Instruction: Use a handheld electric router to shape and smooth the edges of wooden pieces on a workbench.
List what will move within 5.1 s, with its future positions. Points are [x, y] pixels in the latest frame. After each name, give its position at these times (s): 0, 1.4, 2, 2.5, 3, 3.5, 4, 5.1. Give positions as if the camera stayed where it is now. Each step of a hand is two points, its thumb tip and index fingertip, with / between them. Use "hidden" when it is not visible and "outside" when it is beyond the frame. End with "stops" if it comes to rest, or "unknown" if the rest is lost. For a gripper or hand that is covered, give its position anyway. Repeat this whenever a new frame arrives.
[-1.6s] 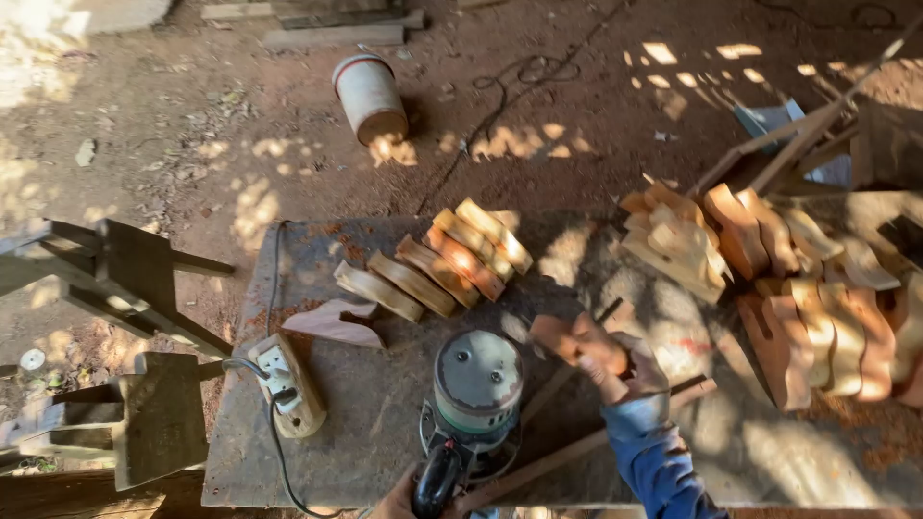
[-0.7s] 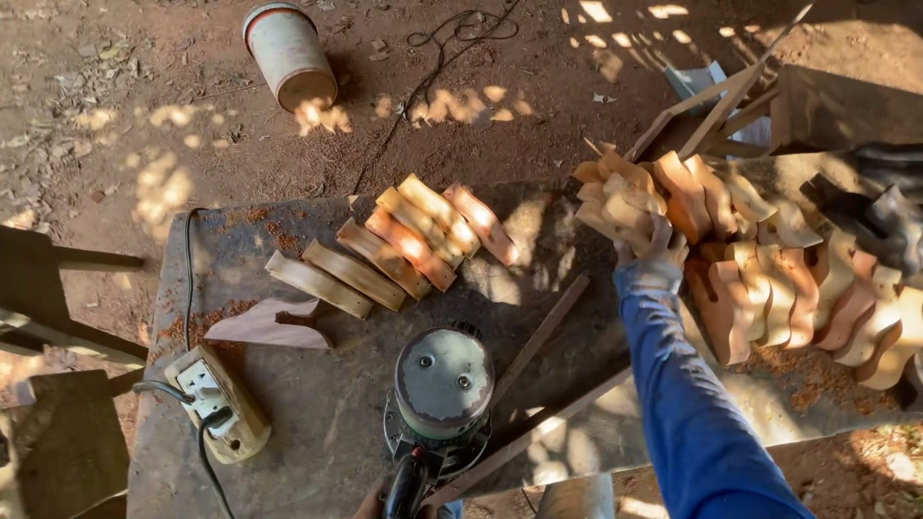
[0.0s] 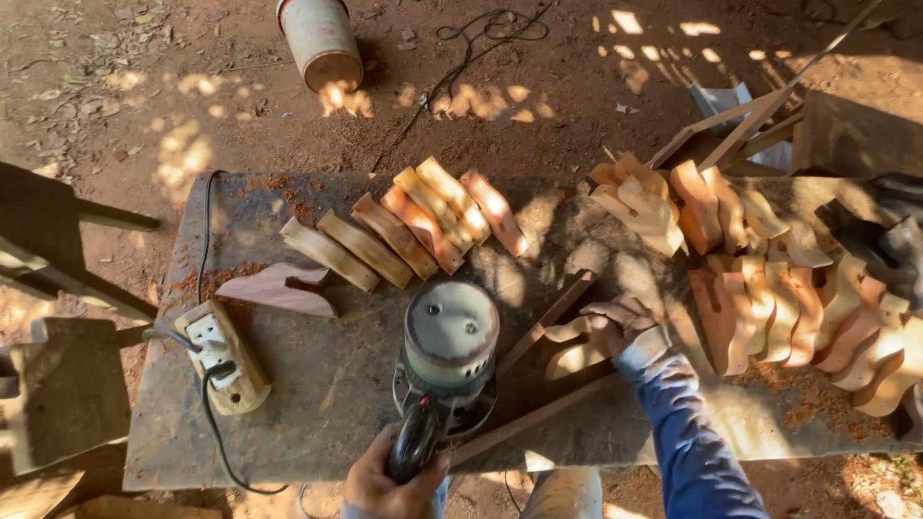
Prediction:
handheld electric router: [447, 353] [468, 301] [460, 293] [477, 283] [494, 281] [509, 285] [521, 278] [538, 276]
pale curved wooden piece: [580, 346] [644, 350] hidden hidden hidden hidden hidden hidden
left hand: [444, 469]/[430, 428] [461, 410]/[452, 389] [448, 404]/[446, 388] [451, 389]/[451, 372] [458, 379]/[462, 362] [470, 381]/[474, 362] [481, 373]/[484, 356] [494, 366]/[500, 344]
right hand: [595, 323]/[587, 309] [566, 349]/[581, 336] [587, 350]/[600, 343] [617, 357]/[621, 339] [585, 354]/[594, 341] [589, 358]/[594, 342] [595, 351]/[605, 339] [618, 354]/[616, 348]

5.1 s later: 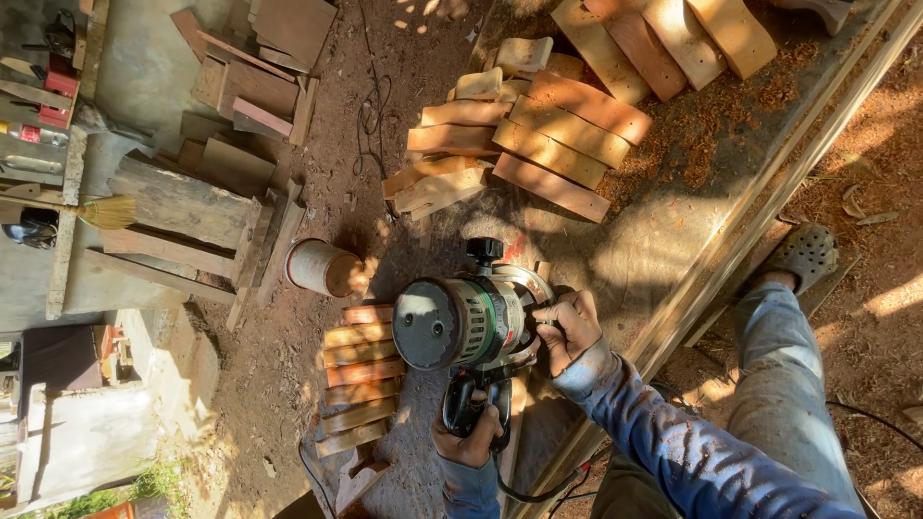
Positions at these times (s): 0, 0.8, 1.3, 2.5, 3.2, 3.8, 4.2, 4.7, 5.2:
handheld electric router: [459, 324] [459, 325] [453, 325] [441, 351] [431, 357] [426, 381] [429, 391] [425, 407] [424, 412]
left hand: [490, 412]/[479, 394] [489, 414]/[478, 396] [487, 414]/[476, 397] [482, 436]/[470, 421] [483, 440]/[467, 428] [484, 461]/[469, 448] [479, 477]/[463, 459] [481, 492]/[462, 473] [485, 491]/[468, 477]
right hand: [536, 325]/[537, 318] [540, 323]/[539, 319] [533, 323]/[533, 316] [517, 352]/[517, 335] [516, 347]/[532, 333] [514, 374]/[500, 344] [515, 380]/[501, 357] [513, 399]/[497, 370] [508, 408]/[499, 370]

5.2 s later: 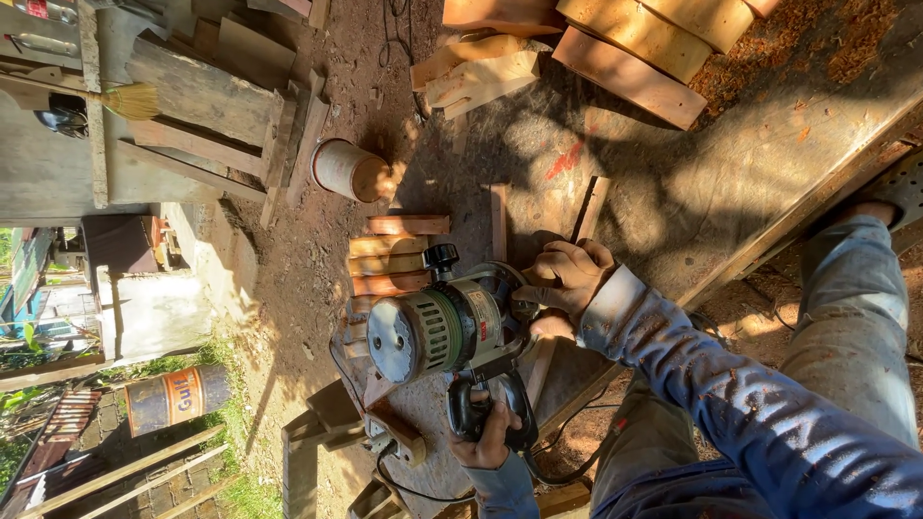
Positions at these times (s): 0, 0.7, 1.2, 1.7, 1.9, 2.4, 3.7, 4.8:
handheld electric router: [438, 330] [438, 333] [438, 337] [436, 366] [428, 400] [452, 388] [454, 378] [462, 335]
pale curved wooden piece: hidden hidden hidden [541, 309] [551, 312] [543, 313] [533, 357] [502, 361]
left hand: [498, 409]/[482, 395] [504, 409]/[487, 397] [504, 411]/[487, 398] [474, 459]/[455, 437] [457, 493]/[450, 474] [492, 480]/[471, 457] [500, 470]/[478, 442] [515, 417]/[495, 404]
right hand: [530, 333]/[521, 292] [527, 335]/[517, 289] [526, 337]/[514, 289] [559, 326]/[541, 255] [589, 306]/[552, 254] [578, 296]/[550, 278] [538, 343]/[521, 311] [493, 350]/[489, 331]

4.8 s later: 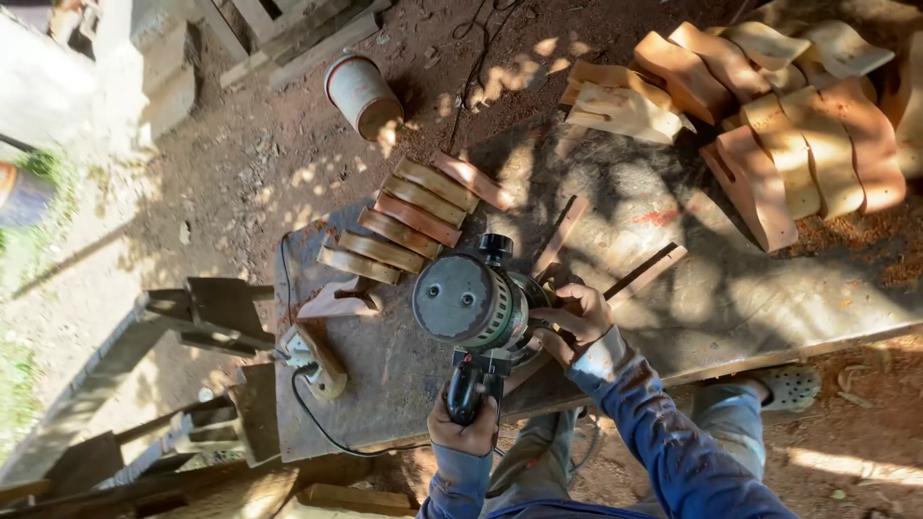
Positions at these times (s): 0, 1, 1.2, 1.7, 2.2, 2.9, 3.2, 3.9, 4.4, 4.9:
handheld electric router: [473, 306] [469, 289] [459, 291] [458, 288] [457, 285] [460, 286] [461, 293] [458, 304] [447, 317] [442, 332]
pale curved wooden piece: [537, 346] hidden hidden hidden hidden hidden hidden hidden hidden [560, 305]
left hand: [489, 402]/[471, 382] [476, 385]/[469, 371] [470, 387]/[461, 371] [470, 386]/[461, 370] [461, 382]/[454, 365] [465, 384]/[459, 366] [470, 387]/[463, 371] [469, 400]/[460, 382] [468, 414]/[458, 394] [456, 423]/[443, 401]
right hand: [535, 332]/[537, 315] [563, 322]/[558, 308] [555, 321]/[554, 306] [563, 323]/[554, 306] [569, 323]/[564, 305] [564, 326]/[562, 308] [566, 330]/[564, 312] [540, 326]/[566, 321] [547, 339]/[544, 321] [547, 348]/[545, 331]

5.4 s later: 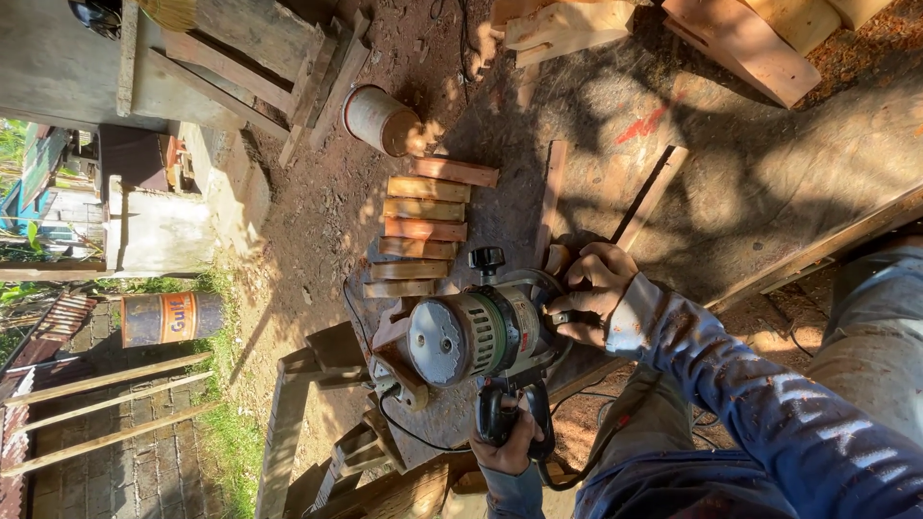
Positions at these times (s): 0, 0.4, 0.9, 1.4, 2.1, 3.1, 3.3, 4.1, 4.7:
handheld electric router: [477, 334] [473, 341] [471, 353] [473, 360] [473, 366] [475, 343] [463, 354] [507, 363] [529, 346]
pale curved wooden piece: [557, 265] [552, 264] [552, 264] [552, 265] [552, 264] [567, 286] [570, 298] [592, 275] [611, 246]
left hand: [527, 417]/[506, 397] [532, 424]/[513, 407] [543, 430]/[519, 416] [554, 435]/[530, 422] [560, 439]/[536, 426] [512, 443]/[490, 420] [496, 449]/[476, 426] [533, 458]/[513, 430] [558, 443]/[536, 407]
right hand: [564, 325]/[554, 308] [557, 328]/[555, 310] [563, 304]/[558, 286] [574, 257]/[577, 241] [579, 258]/[578, 239] [572, 307]/[568, 286] [592, 311]/[574, 277] [595, 293]/[572, 232] [604, 249]/[584, 207]

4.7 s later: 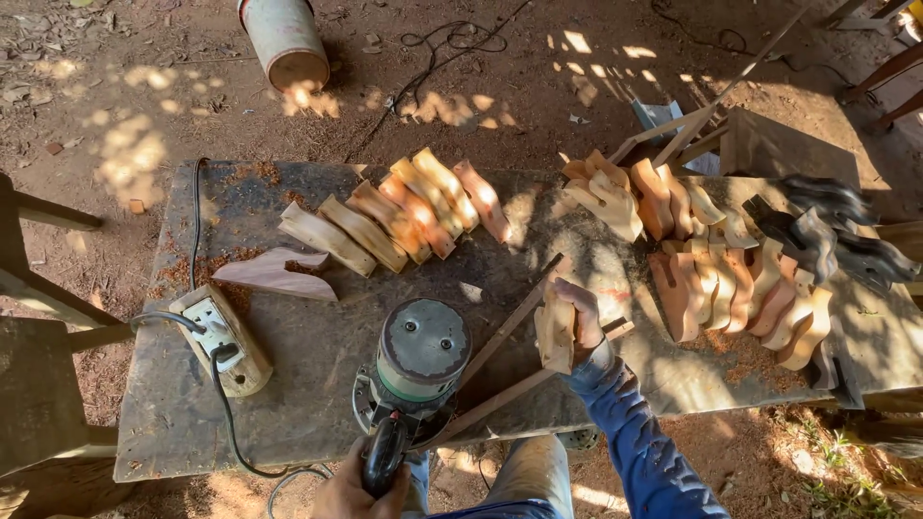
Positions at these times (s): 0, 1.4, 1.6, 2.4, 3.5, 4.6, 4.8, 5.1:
handheld electric router: [417, 368] hidden [418, 381] [420, 367] [441, 380] [406, 385] [409, 374] [408, 361]
pale curved wooden piece: [555, 329] [563, 344] [550, 304] [516, 250] [461, 198] [431, 214] stops
pale curved wooden piece: [606, 205] [606, 205] [606, 205] [606, 205] [606, 205] [573, 211] [550, 237] [582, 271]
right hand: [538, 326]/[564, 294] [563, 332]/[564, 298] [544, 282]/[551, 260] [483, 275]/[528, 231] [427, 233]/[443, 186] [577, 234]/[602, 212] [552, 268]/[572, 245] [560, 282]/[572, 271]

